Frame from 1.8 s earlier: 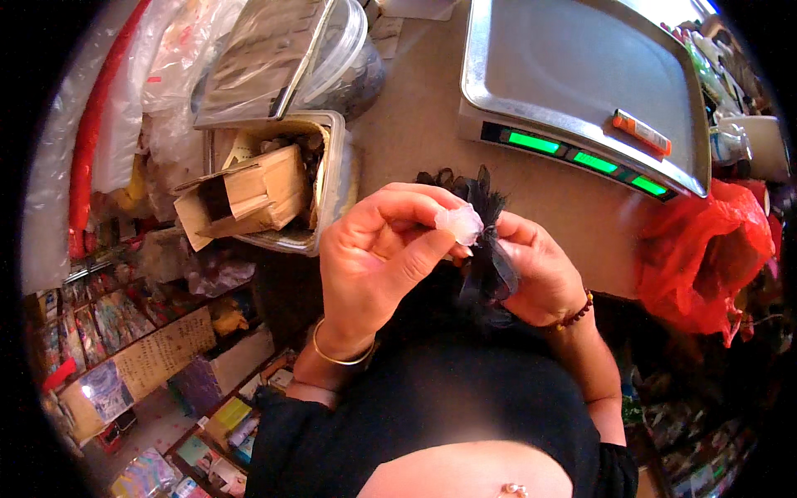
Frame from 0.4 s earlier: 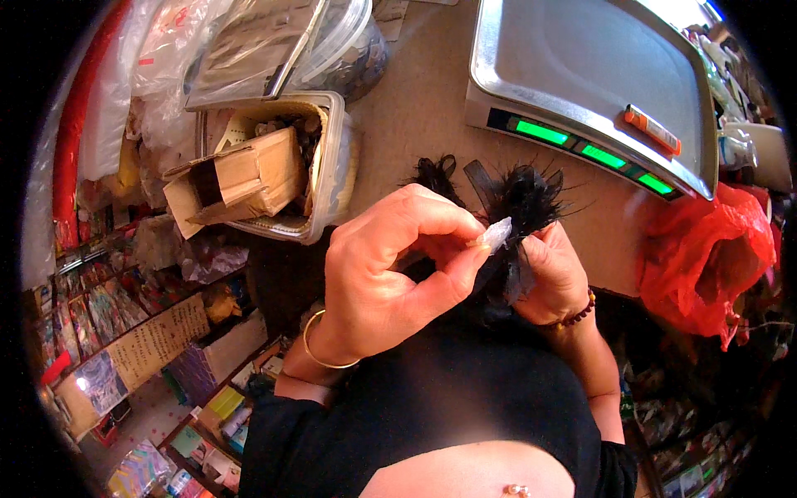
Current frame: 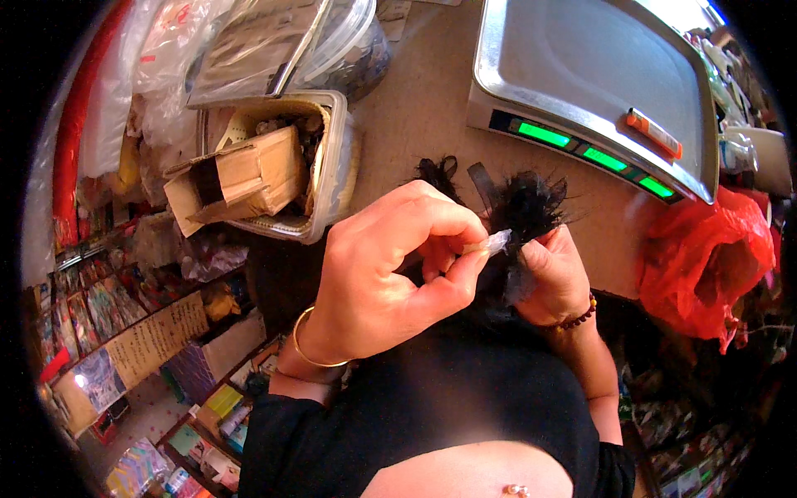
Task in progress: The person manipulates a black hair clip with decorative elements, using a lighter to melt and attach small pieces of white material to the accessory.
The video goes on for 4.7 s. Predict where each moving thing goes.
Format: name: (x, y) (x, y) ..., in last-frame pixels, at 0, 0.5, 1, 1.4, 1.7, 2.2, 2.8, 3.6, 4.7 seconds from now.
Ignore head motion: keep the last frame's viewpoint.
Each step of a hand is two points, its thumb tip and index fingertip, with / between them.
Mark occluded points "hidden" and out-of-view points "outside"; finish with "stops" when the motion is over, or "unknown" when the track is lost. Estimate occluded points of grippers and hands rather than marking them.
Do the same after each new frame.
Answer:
translucent white glue piece: (497, 243) (513, 252) (505, 275) (507, 276) (503, 284) (465, 241) (489, 216) hidden hidden
black feathered ribbon bow: (522, 232) (528, 230) (531, 242) (525, 247) (531, 240) (539, 243) (578, 222) (526, 202) (492, 199)
black feathered claw hair clip: (437, 176) (437, 176) (437, 176) (437, 176) (437, 176) (437, 176) (437, 176) (431, 188) (460, 198)
left hand: (471, 249)/(471, 233) (482, 253)/(497, 249) (462, 293)/(482, 276) (463, 291)/(486, 277) (469, 294)/(469, 284) (448, 249)/(441, 241) (463, 203)/(462, 189) (431, 215)/(408, 177) (468, 233)/(448, 182)
right hand: (530, 249)/(489, 189) (531, 249)/(500, 190) (547, 268)/(492, 209) (541, 268)/(490, 212) (543, 257)/(492, 215) (556, 264)/(501, 218) (592, 231)/(559, 211) (546, 207)/(518, 184) (496, 222)/(505, 193)

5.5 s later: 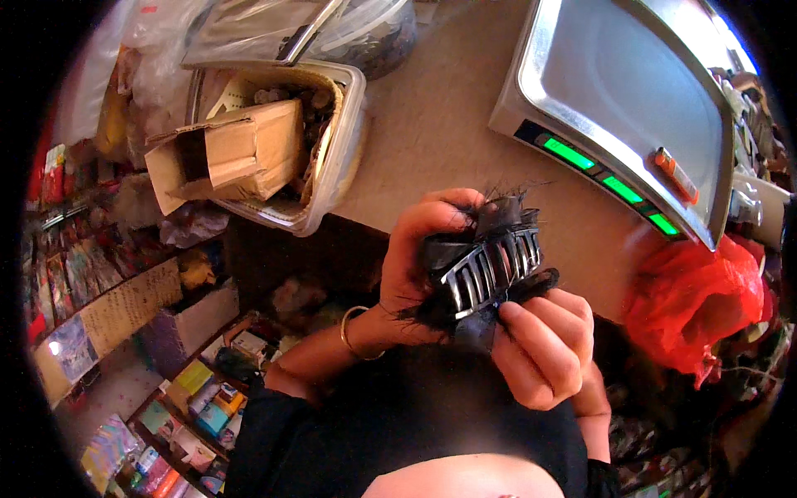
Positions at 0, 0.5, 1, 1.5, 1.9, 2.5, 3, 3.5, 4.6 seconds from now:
black feathered ribbon bow: (496, 311) (495, 322) (494, 322) (479, 302) (479, 304) (478, 296) (472, 288) (435, 313) (463, 293)
black feathered claw hair clip: (488, 265) (486, 285) (495, 281) (486, 256) (487, 263) (491, 256) (482, 245) (459, 272) (486, 251)
left hand: (466, 358)/(453, 218) (464, 303)/(450, 233) (463, 333)/(475, 213) (451, 323)/(455, 191) (468, 332)/(471, 199) (469, 312)/(468, 199) (452, 250)/(465, 192) (422, 365)/(446, 212) (458, 310)/(461, 191)
right hand: (483, 324)/(487, 329) (478, 331)/(488, 343) (485, 328)/(491, 340) (496, 310)/(501, 306) (484, 304)/(495, 317) (489, 302)/(498, 314) (482, 314)/(500, 312) (555, 278)/(578, 258) (481, 340)/(524, 214)

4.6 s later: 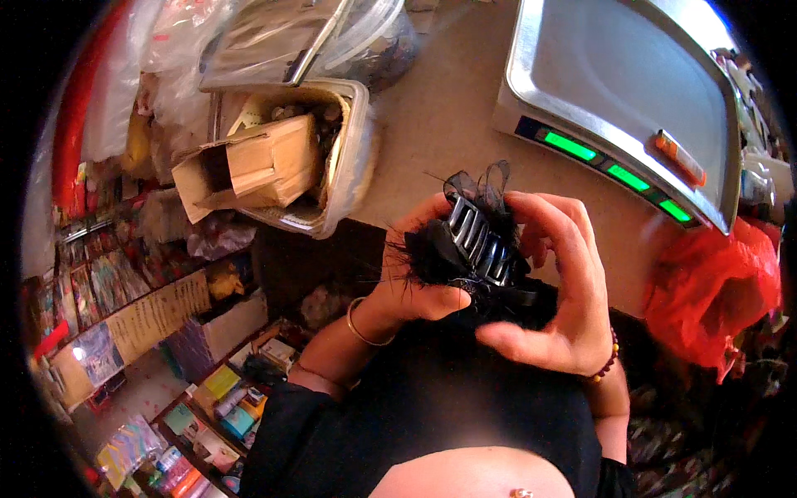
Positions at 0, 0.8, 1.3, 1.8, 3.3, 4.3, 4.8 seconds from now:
black feathered ribbon bow: (466, 284) (474, 257) (480, 287) (482, 286) (440, 225) (518, 300) (535, 290)
black feathered claw hair clip: (478, 239) (483, 222) (483, 248) (486, 242) (463, 204) (572, 278) (583, 268)
left hand: (459, 298)/(462, 188) (475, 272)/(469, 194) (477, 294)/(473, 200) (474, 294)/(473, 191) (447, 243)/(454, 180) (492, 231)/(638, 236) (534, 227)/(634, 245)
right hand: (483, 328)/(517, 204) (485, 279)/(529, 196) (490, 300)/(517, 228) (490, 297)/(517, 225) (701, 285)/(689, 285) (648, 284)/(658, 274) (641, 314)/(659, 288)

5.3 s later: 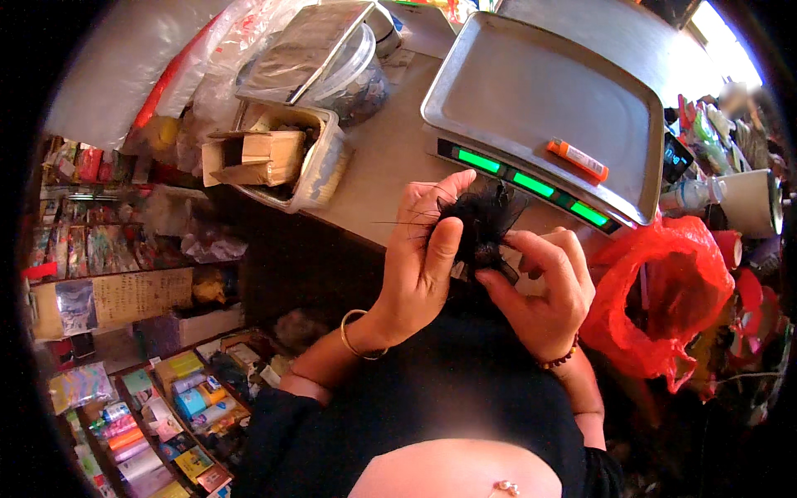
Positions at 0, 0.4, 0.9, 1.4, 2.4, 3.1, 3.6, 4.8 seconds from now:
black feathered ribbon bow: (481, 247) (486, 241) (481, 240) (479, 240) (331, 231) (332, 220) hidden hidden
black feathered claw hair clip: (483, 219) (484, 220) (476, 223) (472, 223) (364, 221) (366, 206) (392, 185) (448, 203)
left hand: (456, 222)/(465, 180) (446, 227)/(464, 178) (429, 241)/(442, 185) (426, 229)/(428, 175) (382, 195)/(399, 152) (389, 190)/(407, 150) (397, 199)/(410, 179) (410, 197)/(415, 161)
right hand: (484, 270)/(511, 234) (495, 256)/(516, 236) (492, 256)/(511, 243) (488, 262)/(511, 244) (500, 256)/(497, 251) (492, 257)/(494, 250) (492, 244)/(489, 230) (485, 251)/(485, 225)

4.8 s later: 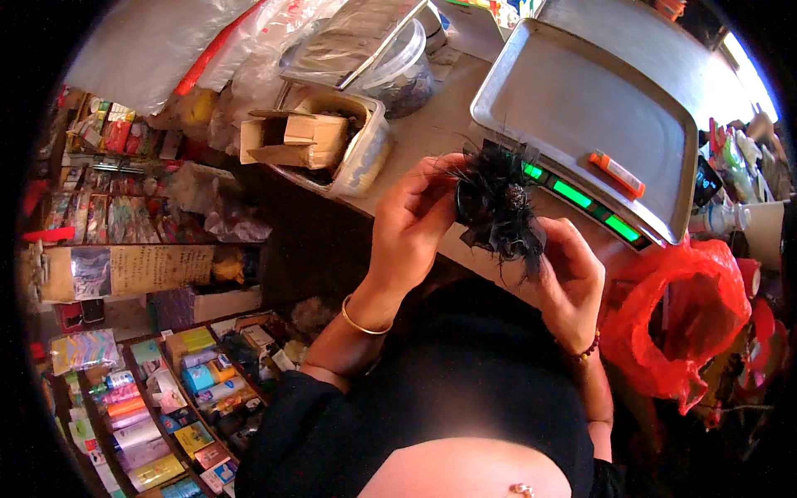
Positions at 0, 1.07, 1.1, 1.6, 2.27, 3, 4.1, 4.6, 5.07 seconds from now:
black feathered claw hair clip: (496, 202) (478, 214) (478, 213) (451, 215) (446, 193) (447, 186) (451, 186) (469, 201) (481, 186)
left hand: (459, 193)/(466, 158) (462, 215)/(458, 177) (462, 214)/(460, 178) (408, 205)/(447, 196) (450, 214)/(481, 200) (467, 211)/(479, 205) (460, 217)/(474, 202) (475, 240)/(478, 216) (463, 232)/(483, 220)
right hand: (526, 253)/(529, 228) (519, 267)/(523, 234) (518, 269)/(524, 235) (535, 255)/(535, 227) (524, 248)/(527, 234) (523, 243)/(524, 227) (501, 238)/(533, 217) (525, 225)/(533, 214) (535, 221)/(539, 200)

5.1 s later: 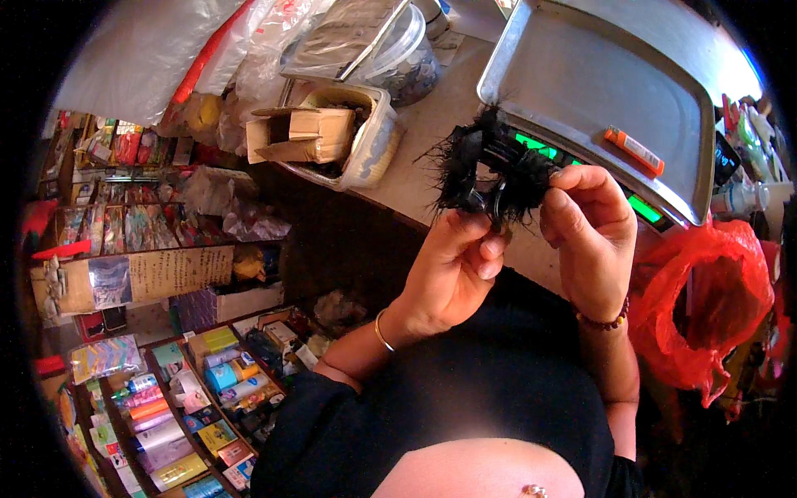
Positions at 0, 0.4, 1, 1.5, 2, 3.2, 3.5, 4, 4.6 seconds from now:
black feathered claw hair clip: (492, 169) (460, 185) (458, 195) (458, 206) (512, 214) (538, 219) (529, 185) (487, 178) (524, 193)
left hand: (475, 219)/(497, 205) (473, 216)/(493, 213) (486, 229)/(483, 228) (474, 239)/(490, 229) (476, 222)/(469, 206) (502, 256)/(501, 199) (509, 234)/(484, 160) (456, 193)/(448, 138) (467, 239)/(486, 150)
right hand: (551, 204)/(554, 182) (536, 220)/(549, 199) (513, 215)/(518, 172) (513, 252)/(525, 245) (526, 279)/(570, 207) (533, 270)/(540, 199) (569, 199)/(554, 162) (588, 198)/(577, 174) (604, 216)/(608, 186)

